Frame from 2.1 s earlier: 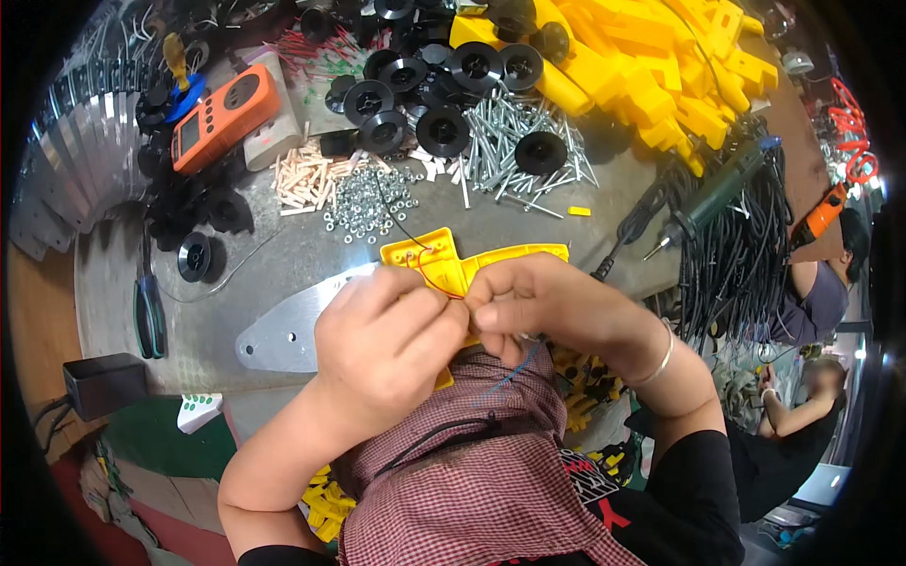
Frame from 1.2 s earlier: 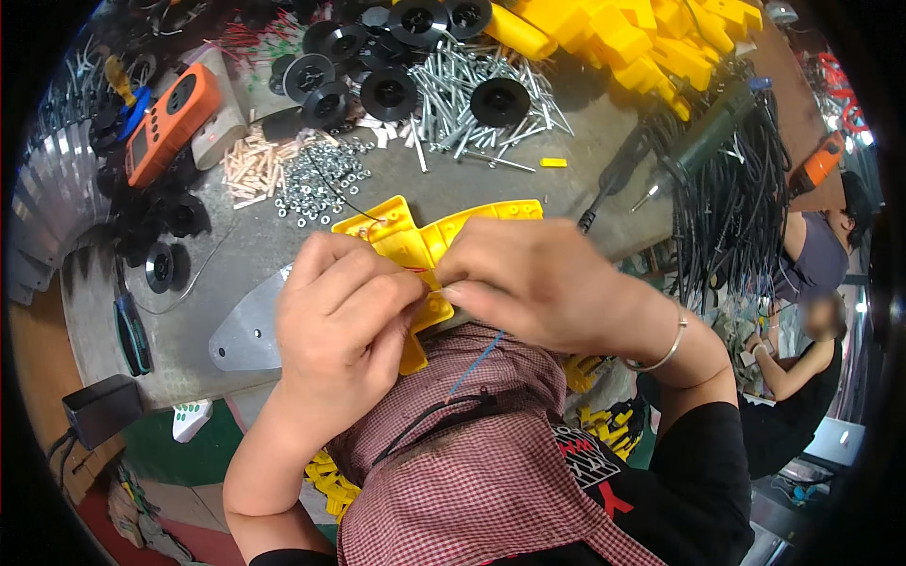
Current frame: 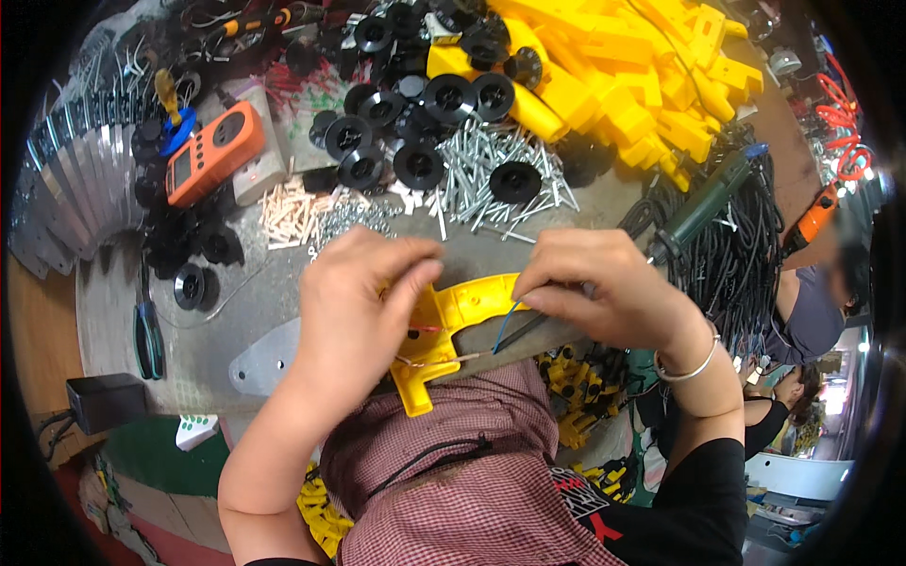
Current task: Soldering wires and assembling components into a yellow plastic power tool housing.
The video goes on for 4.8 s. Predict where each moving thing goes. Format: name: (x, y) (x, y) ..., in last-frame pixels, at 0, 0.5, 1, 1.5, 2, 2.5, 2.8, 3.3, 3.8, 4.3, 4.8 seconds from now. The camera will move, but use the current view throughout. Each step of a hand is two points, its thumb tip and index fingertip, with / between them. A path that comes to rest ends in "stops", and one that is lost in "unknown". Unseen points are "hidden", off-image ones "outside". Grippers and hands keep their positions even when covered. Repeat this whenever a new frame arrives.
black and yellow soldering iron: (255, 21) (255, 21) (255, 21) (255, 21) (255, 21) (255, 21) (255, 21) (255, 21) (255, 21) (247, 35) outside
thin solder wire: (235, 293) (235, 293) (235, 293) (235, 293) (235, 293) (187, 317) (166, 329) (111, 333) (114, 352) (117, 338) (338, 294)
black power cord with blue lead: (510, 337) (487, 328) (492, 324) (480, 333) (484, 333) (531, 326) (518, 329) stops
left hand: (421, 271)/(424, 253) (445, 294)/(449, 278) (454, 294)/(461, 284) (456, 303)/(459, 289) (458, 307)/(463, 293) (320, 285)/(308, 260) (264, 284)/(257, 275) (117, 372)/(111, 370) unknown
right hand: (532, 299)/(528, 289) (495, 280)/(494, 265) (477, 288)/(481, 304) (484, 303)/(488, 315) (493, 302)/(505, 288) (524, 232)/(536, 243) (347, 99)/(366, 105) (176, 113)/(166, 104) (186, 81)/(172, 69) (286, 39)/(270, 22) outside

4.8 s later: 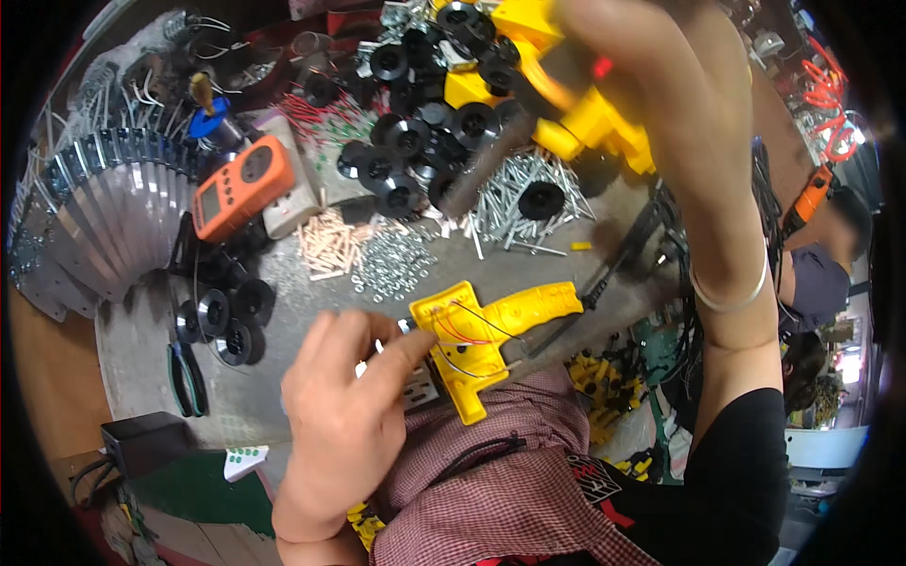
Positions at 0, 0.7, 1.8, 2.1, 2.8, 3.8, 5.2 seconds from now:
black and yellow soldering iron: (552, 82) (705, 280) (691, 284) (691, 286) (616, 228) (594, 237) (602, 241)
thin solder wire: (408, 328) (521, 341) (512, 347) (509, 346) (482, 348) (481, 343) (405, 370)
left hand: (393, 370)/(419, 343) (469, 341)/(494, 317) (491, 338)/(506, 315) (478, 345)/(507, 313) (441, 351)/(470, 310) (442, 345)/(485, 283) (377, 379)/(391, 329)
right hand: outside (714, 256)/(681, 224) (695, 259)/(685, 235) (698, 260)/(687, 236) (628, 172)/(615, 190) (589, 192)/(580, 211) (600, 193)/(591, 208)

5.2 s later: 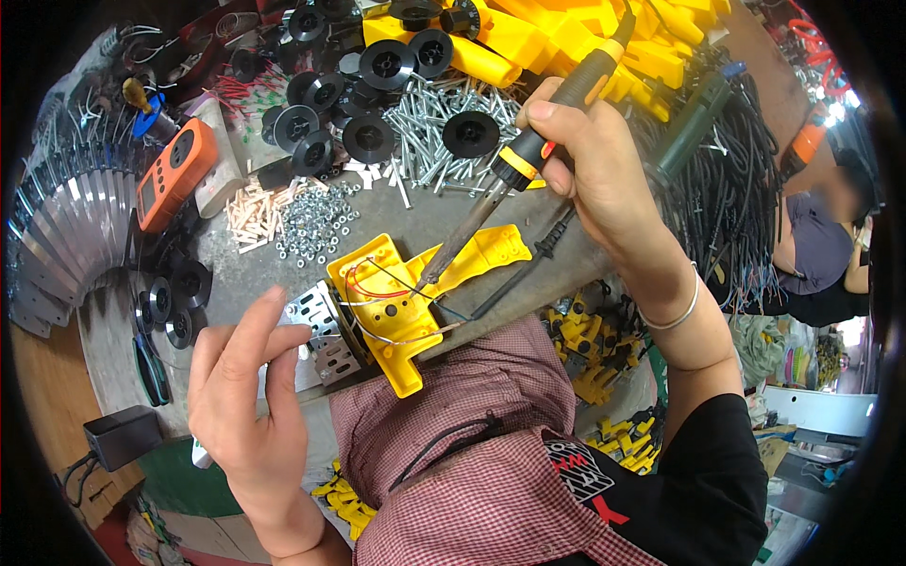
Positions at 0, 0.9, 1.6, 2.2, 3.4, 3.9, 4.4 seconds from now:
yellow tool housing with metal plate and wires: (385, 311) (385, 311) (385, 311) (385, 311) (387, 305) (371, 297) (385, 308)
black and yellow soldering iron: (527, 156) (553, 206) (545, 207) (537, 209) (244, 11) (223, 36) (223, 36)
thin solder wire: (331, 334) (387, 328) (387, 335) (384, 337) (180, 382) (198, 385) hidden
black power cord with blue lead: (498, 294) (498, 294) (498, 294) (498, 294) (498, 294) (480, 283) (500, 302)
left hand: (284, 345)/(273, 287) (333, 344)/(334, 284) (342, 345)/(350, 284) (341, 348)/(351, 284) (393, 345)/(395, 326) (373, 329)/(370, 313) (377, 328)/(373, 321)
right hand: (528, 102)/(524, 126) (563, 144)/(545, 161) (550, 159)/(539, 174) (543, 164)/(534, 177) (229, 30)/(228, 11) (478, 240)/(456, 207) (449, 324)/(456, 302)

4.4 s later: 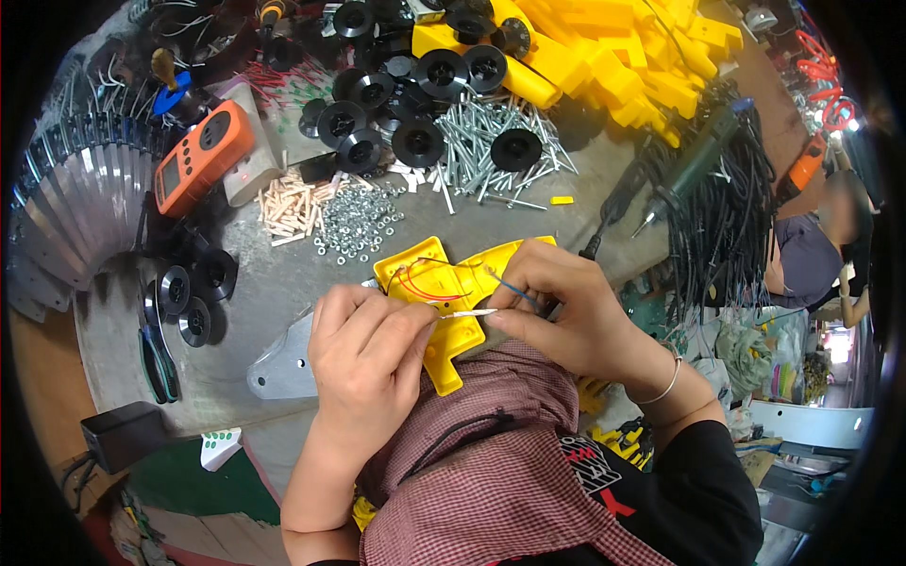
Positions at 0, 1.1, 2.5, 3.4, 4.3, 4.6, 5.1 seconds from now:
yellow tool housing with metal plate and wires: (432, 304) (431, 309) (430, 308) (431, 312) (447, 306) (499, 268) (442, 301)
short white insulating sleeve: hidden hidden (425, 233) (417, 266) hidden hidden hidden
left hand: (419, 324)/(420, 317) (413, 297)/(408, 286) (399, 273)/(395, 273) (413, 279)/(402, 274) (422, 288)/(414, 282) (469, 236)/(460, 230) (417, 288)/(408, 265)
right hand: (491, 321)/(498, 301) (426, 183)/(415, 174) (434, 235)/(430, 217) (429, 262)/(426, 251) (377, 171)/(366, 163) (385, 125)/(371, 123) (517, 204)/(508, 192)

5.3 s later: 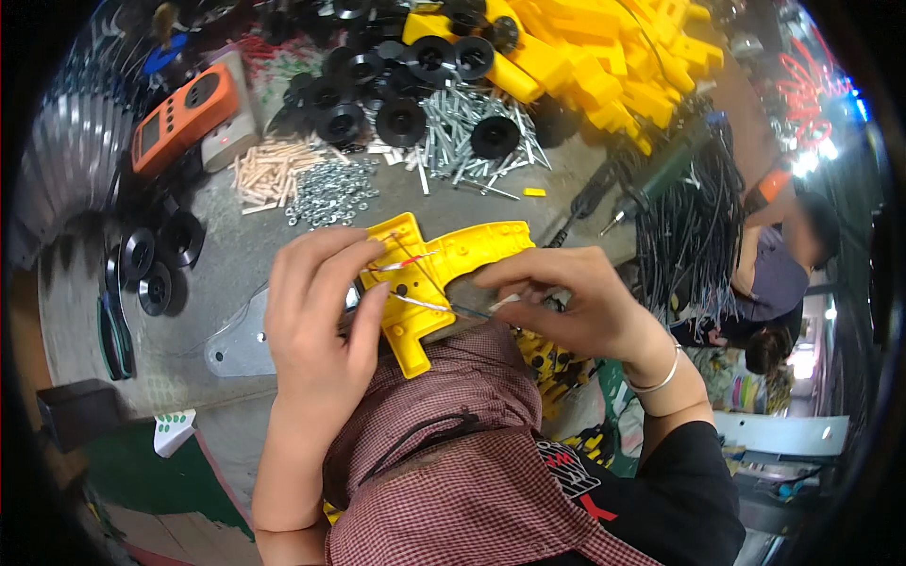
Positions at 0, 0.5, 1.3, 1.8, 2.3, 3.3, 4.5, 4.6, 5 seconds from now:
yellow tool housing with metal plate and wires: (401, 290) (423, 284) (432, 269) (398, 268) (430, 296) (395, 301) stops
black power cord with blue lead: (478, 311) (476, 256) (468, 246) hidden hidden (481, 238) (526, 226) stops
short white insulating sleeve: (505, 301) (490, 248) (501, 235) hidden hidden (462, 215) stops
left hand: (377, 291)/(376, 258) (466, 274)/(458, 243) (439, 265)/(437, 253) (481, 250)/(465, 232) (462, 269)/(449, 230) (355, 281)/(339, 277) (293, 307)/(289, 277) (300, 293)/(299, 257) (368, 38)/outside
right hand: (503, 305)/(488, 276) (490, 251)/(496, 244) (492, 243)/(486, 229) (504, 239)/(517, 234) (569, 220)/(572, 213) (529, 240)/(529, 223) outside outside outside

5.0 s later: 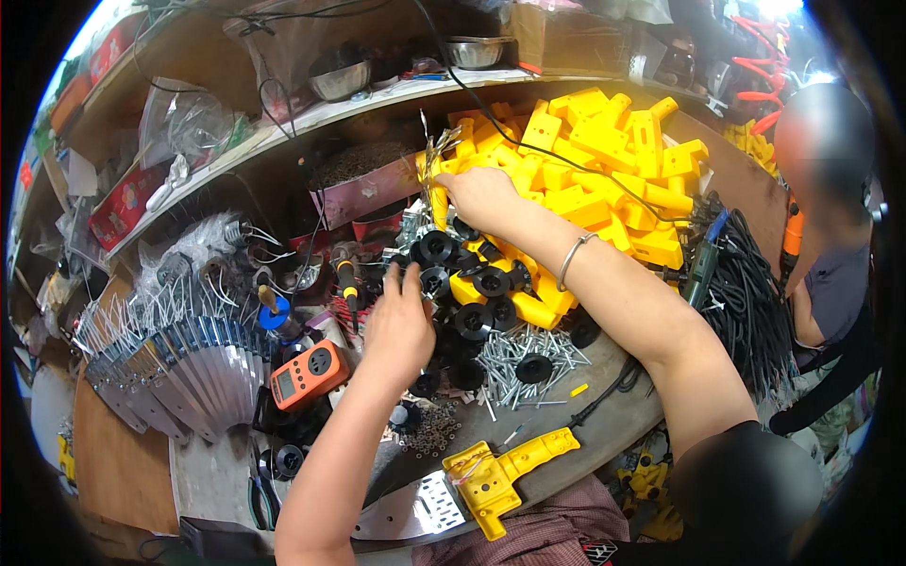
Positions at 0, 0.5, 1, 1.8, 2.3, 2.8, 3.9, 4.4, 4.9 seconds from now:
thermostat with thin metal probe: (432, 212) (457, 221) (612, 410) (606, 500) (592, 496) (575, 510) hidden hidden outside
left hand: (423, 308)/(410, 269) (428, 263)/(433, 216) (412, 408)/(424, 386) (444, 490)/(441, 484) (451, 527)/(408, 480) (461, 533)/(404, 472) (464, 532)/(407, 473) (456, 501)/(438, 456) (444, 496)/(430, 451)
right hand: (454, 197)/(450, 190) (440, 266)/(428, 229) (578, 375)/(548, 381) (588, 485)/(549, 476) (560, 476)/(525, 477) (553, 490)/(515, 486) (513, 497)/(484, 491) (506, 502)/(489, 481) (509, 562)/(486, 520)

